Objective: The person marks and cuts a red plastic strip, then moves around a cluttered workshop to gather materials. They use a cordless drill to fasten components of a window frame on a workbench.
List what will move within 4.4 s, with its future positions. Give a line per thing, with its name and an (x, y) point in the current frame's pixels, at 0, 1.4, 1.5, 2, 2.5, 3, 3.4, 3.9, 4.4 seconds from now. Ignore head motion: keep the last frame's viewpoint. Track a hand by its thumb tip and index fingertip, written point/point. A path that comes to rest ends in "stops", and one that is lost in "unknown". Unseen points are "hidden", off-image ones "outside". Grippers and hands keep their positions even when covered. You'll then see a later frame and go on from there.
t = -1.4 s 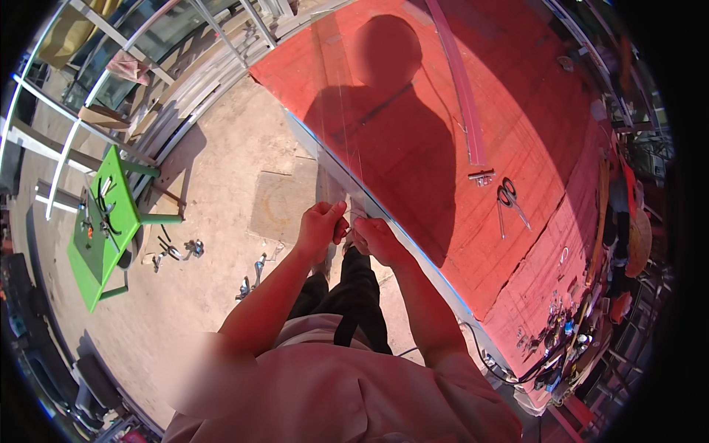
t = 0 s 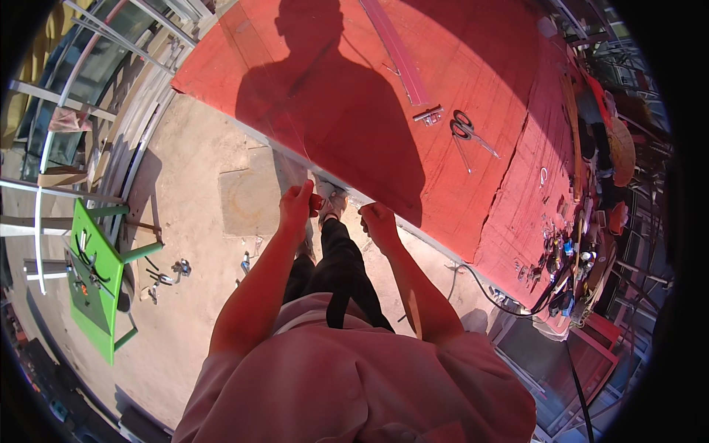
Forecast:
long red straightedge strip: (391, 39) outside (271, 11) (253, 26) (278, 57) (280, 54) (272, 53) (261, 34) (235, 22)
pen-shaped glass cutter: (461, 154) (461, 154) (461, 154) (461, 154) (461, 154) (463, 164) (368, 109) (304, 33) (268, 21)
left hand: (309, 180)/(311, 192) (289, 91)/(280, 86) (273, 74)/(257, 64) (276, 64)/(256, 43) (272, 66)/(253, 41) (271, 66)/(256, 41) (267, 43)/(252, 37) (278, 68)/(254, 37) (283, 69)/(253, 40)
right hand: (363, 207)/(360, 213) (375, 140)/(383, 109) (369, 158)/(372, 125) (346, 177)/(355, 146) (429, 127)/(435, 136) (461, 170)/(468, 172) (368, 117)/(373, 118) (305, 39)/(301, 48) (284, 26)/(280, 32)

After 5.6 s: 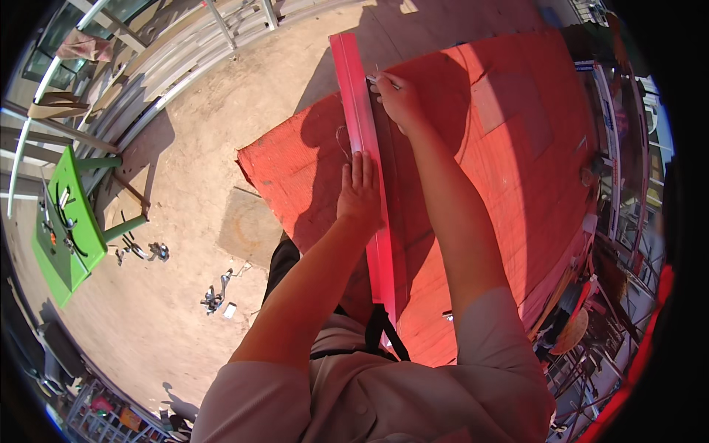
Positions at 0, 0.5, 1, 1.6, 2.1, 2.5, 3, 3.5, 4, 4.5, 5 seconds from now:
long red straightedge strip: (369, 168) (369, 167) (368, 167) (369, 164) (369, 167) (369, 172) (369, 179) (371, 203) (371, 205) (373, 202) (369, 179)
pen-shaped glass cutter: (383, 83) (379, 70) (376, 66) (377, 66) (377, 69) (377, 72) (388, 124) (401, 191) (407, 208) (405, 207) (382, 87)
right hand: (377, 77)/(373, 74) (372, 66)/(369, 65) (372, 61)/(367, 63) (374, 62)/(371, 67) (374, 62)/(370, 67) (369, 66)/(368, 67) (380, 120)/(376, 116) (391, 186)/(385, 180) (399, 198)/(395, 190) (398, 195)/(391, 186) (372, 80)/(368, 77)

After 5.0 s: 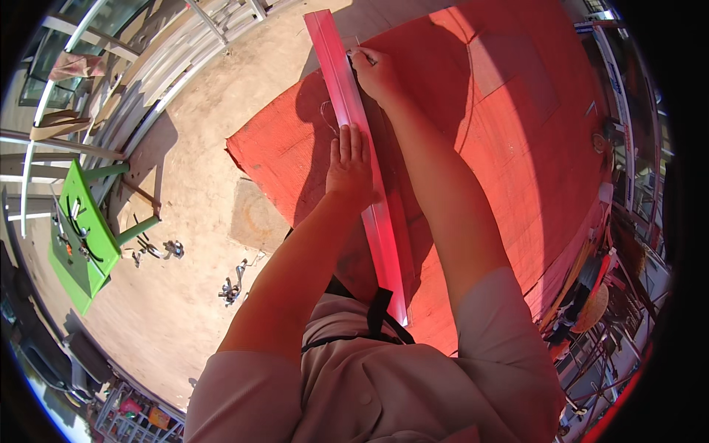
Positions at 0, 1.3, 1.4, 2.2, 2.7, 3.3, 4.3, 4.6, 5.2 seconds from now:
long red straightedge strip: (362, 153) (365, 160) (365, 160) (366, 186) (363, 187) (357, 185) (354, 184) (352, 181) (359, 183)
pen-shaped glass cutter: (362, 56) (370, 92) (371, 97) (392, 178) (403, 238) (406, 265) (411, 306) (404, 307) (412, 261)
right hand: (354, 52)/(352, 51) (364, 86)/(361, 85) (365, 91)/(362, 91) (388, 178)/(383, 174) (401, 240)/(396, 236) (404, 265)/(399, 257) (407, 305)/(405, 297) (405, 306)/(404, 295) (415, 256)/(404, 252)

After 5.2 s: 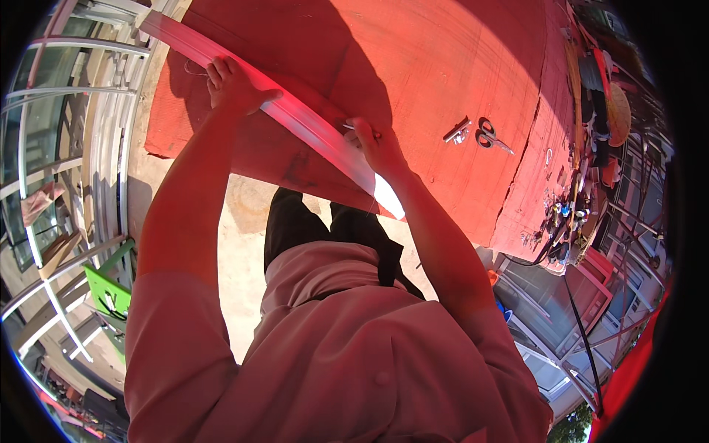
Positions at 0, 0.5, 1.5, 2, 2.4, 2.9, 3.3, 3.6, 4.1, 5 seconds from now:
long red straightedge strip: (275, 102) (284, 103) (286, 117) (284, 120) (282, 112) (298, 95) (478, 93) stops
clear glass strip: hidden hidden hidden hidden hidden hidden (313, 101) (311, 120) (305, 157) (274, 172)
pen-shaped glass cutter: (361, 131) (345, 121) (380, 158) (415, 199) (424, 210) (403, 207) (468, 198) (413, 200) (383, 233) (315, 225)
left hand: (274, 93)/(228, 57) (304, 120)/(259, 76) (303, 123)/(256, 76) (296, 120)/(251, 72) (298, 118)/(254, 71) (313, 105)/(280, 81) (372, 178)/(370, 174) (366, 216)/(361, 214) (337, 230)/(339, 227) (293, 235)/(304, 237)
right hand: (358, 122)/(349, 128) (335, 121)/(330, 114) (372, 155)/(368, 152) (406, 196)/(405, 191) (425, 207)/(422, 198) (391, 211)/(407, 193) (452, 197)/(466, 189) (411, 206)/(414, 193) (384, 240)/(376, 230) (322, 230)/(317, 228)

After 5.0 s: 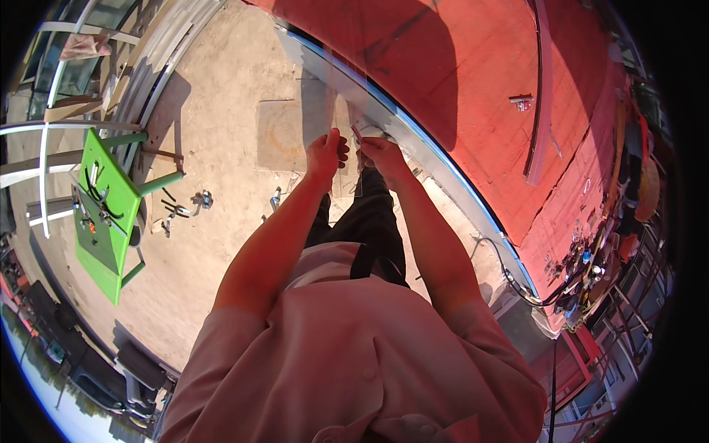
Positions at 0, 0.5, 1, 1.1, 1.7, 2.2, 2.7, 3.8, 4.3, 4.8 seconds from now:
clear glass strip: (346, 61) (346, 62) (351, 46) (353, 44) (372, 164) (362, 200) (407, 155) hidden hidden hidden
pen-shaped glass cutter: (359, 138) (358, 135) (381, 145) (376, 158) (417, 254) (419, 294) (490, 259) (504, 233) (502, 259) (490, 287)
short metal rod: (520, 97) (520, 97) (520, 97) (520, 97) (520, 97) (520, 97) (520, 97) (506, 111) (538, 161) (507, 208)
small shiny metal bracket: (523, 105) (523, 105) (523, 105) (523, 105) (523, 105) (523, 105) (523, 105) (517, 106) (555, 164) (518, 206)
left hand: (335, 129)/(344, 141) (335, 129)/(344, 141) (337, 130)/(346, 142) (343, 131)/(353, 143) (370, 132)/(373, 130) (358, 209)/(359, 206) (414, 163)/(409, 161) (518, 115)/(511, 107) (559, 158)/(553, 154) (525, 200)/(521, 199)
right hand: (364, 144)/(358, 144) (360, 144)/(353, 141) (372, 152)/(371, 159) (366, 165)/(367, 171) (407, 262)/(408, 263) (411, 299)/(413, 296) (483, 260)/(486, 257) (496, 234)/(492, 233) (495, 260)/(491, 258) (480, 290)/(481, 282)

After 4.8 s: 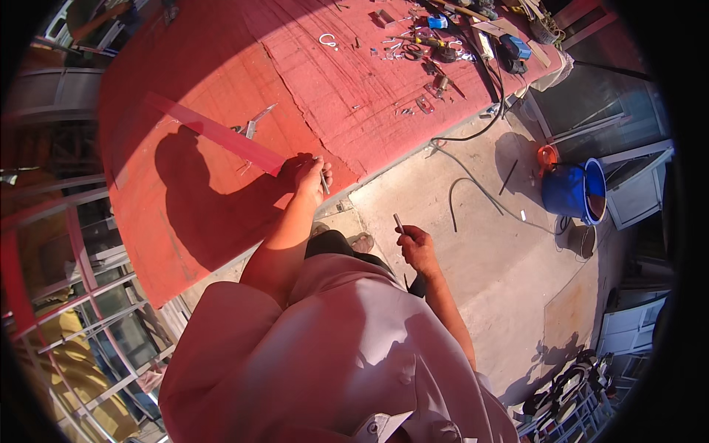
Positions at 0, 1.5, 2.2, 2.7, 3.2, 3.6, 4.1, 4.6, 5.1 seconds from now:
pen-shaped glass cutter: (400, 226) (387, 177) (383, 173) (396, 108) (399, 83) stops
short metal rod: (323, 183) (283, 97) (317, 123) (350, 119) (391, 106) (365, 83) (374, 82) stops
small shiny metal bracket: (322, 169) (298, 82) (329, 109) (358, 111) (400, 97) (424, 105) (397, 95) (342, 105) (347, 97)
yellow and black screwdriver: hidden (426, 40) (426, 40) (426, 40) (426, 40) (426, 40) (426, 40) (427, 46) (390, 106)
left hand: (321, 156)/(322, 158) (281, 85)/(307, 81) (320, 108)/(333, 110) (350, 108)/(355, 111) (393, 100)/(393, 101) (366, 92)/(356, 85) (397, 98)/(392, 97) (342, 108)/(331, 103) (354, 108)/(340, 90)
right hand: (402, 237)/(396, 230) (391, 187)/(388, 189) (386, 181)/(384, 181) (397, 115)/(398, 109) (403, 101)/(399, 103) (424, 103)/(421, 110) (417, 91)/(414, 88) (425, 52)/(425, 42) (393, 120)/(387, 108)

